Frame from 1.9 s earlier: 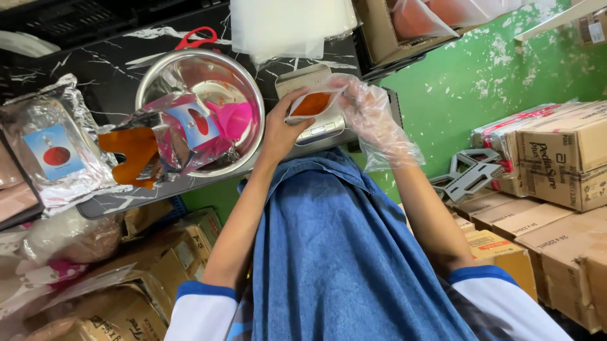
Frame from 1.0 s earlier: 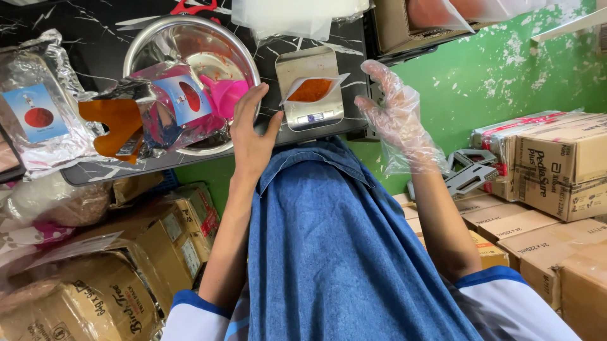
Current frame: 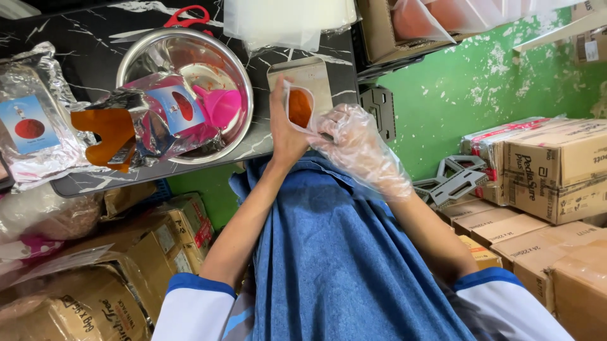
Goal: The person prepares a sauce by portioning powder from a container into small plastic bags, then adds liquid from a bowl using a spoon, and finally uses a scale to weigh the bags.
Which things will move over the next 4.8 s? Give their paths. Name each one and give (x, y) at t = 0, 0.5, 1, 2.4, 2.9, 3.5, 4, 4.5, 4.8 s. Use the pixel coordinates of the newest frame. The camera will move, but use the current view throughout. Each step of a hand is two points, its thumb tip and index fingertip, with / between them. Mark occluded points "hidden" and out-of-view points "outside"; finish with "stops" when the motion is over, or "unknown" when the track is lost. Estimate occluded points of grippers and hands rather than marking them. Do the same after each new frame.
translucent plastic pouch for orange powder: (300, 109) (168, 240) outside (70, 160) (69, 158) (64, 157) (47, 149) (20, 170) (8, 210)
long-handled metal ladle: hidden hidden hidden (226, 134) outside (6, 176) (133, 136) (88, 175) hidden
left hand: (331, 124)/(279, 76) (236, 246)/(148, 171) (29, 198)/outside (88, 161)/(26, 152) (52, 179)/(4, 154) (46, 173)/outside (37, 181)/outside (42, 180)/outside (86, 189)/(50, 173)
right hand: (309, 134)/(319, 133) (200, 128)/(186, 89) (88, 152)/(82, 159) (213, 130)/(248, 132) (32, 187)/(14, 182) (13, 138)/(51, 160) (175, 108)/(193, 125) (100, 178)/(99, 167) (120, 168)/(108, 147)

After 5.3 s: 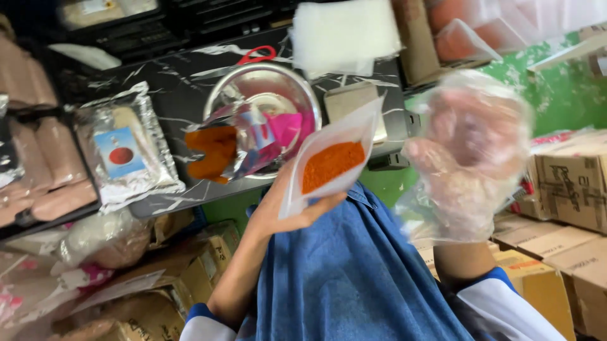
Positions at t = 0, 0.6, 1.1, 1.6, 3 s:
translucent plastic pouch for orange powder: (332, 161) (377, 117) (368, 108) (368, 108) (356, 143)
left hand: (344, 192)/(339, 147) (369, 132)/(368, 103) (357, 147)/(339, 110) (347, 141)/(328, 110) (347, 139)/(333, 128)
right hand: (408, 148)/(432, 95) (401, 103)/(394, 87) (409, 118)/(420, 85) (403, 124)/(416, 90) (380, 140)/(388, 126)

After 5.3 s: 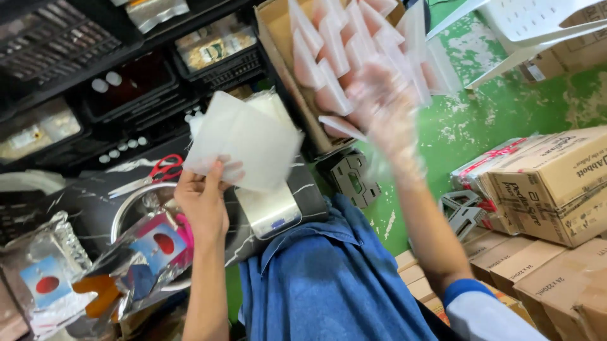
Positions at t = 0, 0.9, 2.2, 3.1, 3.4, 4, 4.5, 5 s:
translucent plastic pouch for orange powder: (244, 142) (213, 258) (171, 241) (161, 291) (155, 289) (169, 272) outside outside
left hand: (219, 162)/(216, 158) (205, 283)/(217, 284) (192, 282)/(193, 289) (93, 296)/(86, 304) (84, 290)/(82, 296) (95, 297)/(91, 304) outside/(147, 334) outside
right hand: (384, 91)/(381, 67) (212, 294)/(194, 285) (217, 265)/(230, 279) (194, 305)/(198, 263) (195, 304)/(192, 284) (228, 263)/(225, 257) outside outside

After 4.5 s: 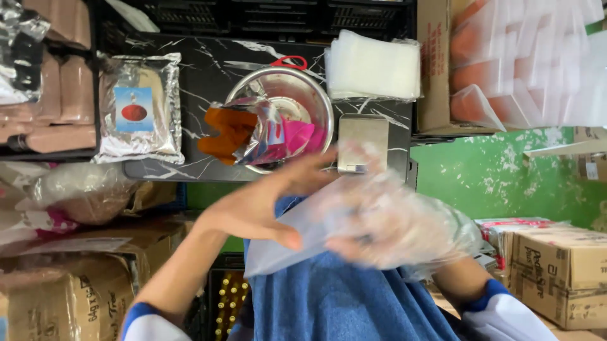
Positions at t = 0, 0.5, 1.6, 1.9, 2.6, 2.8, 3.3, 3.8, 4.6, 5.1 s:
translucent plastic pouch for orange powder: (302, 230) (161, 197) (192, 162) (193, 164) (206, 166) (195, 166) (176, 167) (157, 153) (188, 134) (138, 133)
long-handled metal ladle: hidden hidden (253, 141) (254, 141) (222, 143) (250, 141) (257, 137) (284, 140) (215, 128) (106, 121)
open foil bag of orange powder: (242, 133) (242, 133) (233, 133) (229, 132) (220, 129) (210, 130) (173, 124) stops
left hand: (297, 246)/(335, 169) (173, 222)/(185, 164) (174, 149)/(196, 117) (171, 155)/(194, 119) (194, 172)/(212, 125) (187, 173)/(203, 123) (157, 174)/(182, 122) (173, 175)/(150, 114) (207, 170)/(178, 99) (172, 152)/(131, 101)
right hand: (338, 242)/(330, 203) (221, 205)/(218, 170) (285, 131)/(273, 150) (291, 131)/(276, 154) (232, 142)/(229, 157) (265, 140)/(264, 149) (292, 129)/(282, 152) (331, 133)/(318, 153) (264, 92)/(271, 128) (64, 66)/(103, 91)

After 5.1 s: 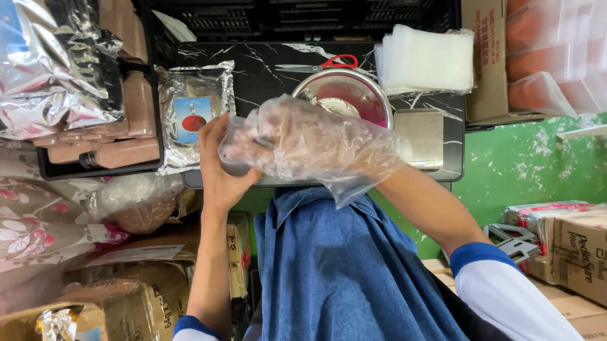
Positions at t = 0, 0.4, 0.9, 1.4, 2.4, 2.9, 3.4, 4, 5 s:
translucent plastic pouch for orange powder: (235, 147) (235, 144) (247, 144) (267, 162) (281, 160) (260, 154) (246, 143) (259, 143) (251, 144)
long-handled metal ladle: (258, 142) (271, 139) (365, 146) (322, 150) (332, 148) (351, 145) (375, 147) (376, 145) (333, 144)
open foil bag of orange powder: (320, 140) (320, 140) (320, 140) (304, 137) (328, 135) (319, 139) stops
left hand: (266, 164)/(227, 115) (262, 165)/(215, 117) (262, 156)/(229, 120) (272, 172)/(259, 131) (297, 184)/(283, 128) (281, 171)/(260, 125) (270, 163)/(233, 114) (279, 165)/(243, 110) (276, 159)/(232, 117)
right hand: (228, 91)/(253, 113) (243, 135)/(262, 136) (406, 139)/(397, 173) (314, 140)/(322, 152) (362, 132)/(349, 164) (382, 133)/(368, 165) (434, 141)/(423, 161) (431, 158)/(424, 184) (376, 151)/(360, 157)

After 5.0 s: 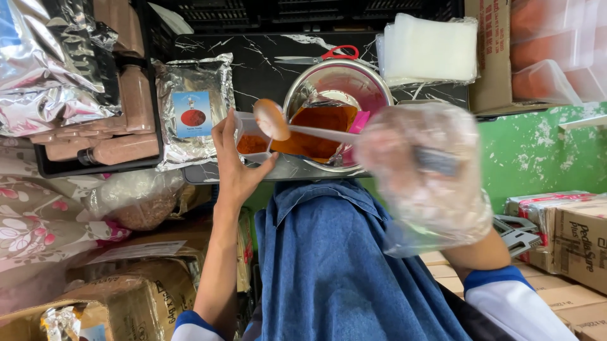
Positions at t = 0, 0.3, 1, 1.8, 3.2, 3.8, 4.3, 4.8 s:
translucent plastic pouch for orange powder: (251, 138) (257, 143) (260, 147) (266, 143) (252, 137) (258, 125) stops
long-handled metal ladle: (337, 135) (343, 146) (350, 139) (396, 136) (354, 120) (359, 157) (333, 147) (339, 150)
open foil bag of orange powder: (318, 131) (318, 131) (318, 131) (318, 131) (318, 131) (318, 131) (323, 120) (336, 120)
left hand: (277, 153)/(232, 110) (274, 159)/(242, 122) (280, 166)/(248, 127) (275, 168)/(252, 117) (270, 155)/(236, 114) (277, 176)/(249, 149) (312, 173)/(277, 130) (325, 170)/(288, 122)
right hand: (382, 142)/(365, 148) (352, 154)/(341, 151) (389, 127)/(376, 152) (469, 119)/(455, 138) (413, 93)/(407, 113) (349, 152)/(357, 170) (319, 152)/(332, 156) (352, 164)/(355, 182)

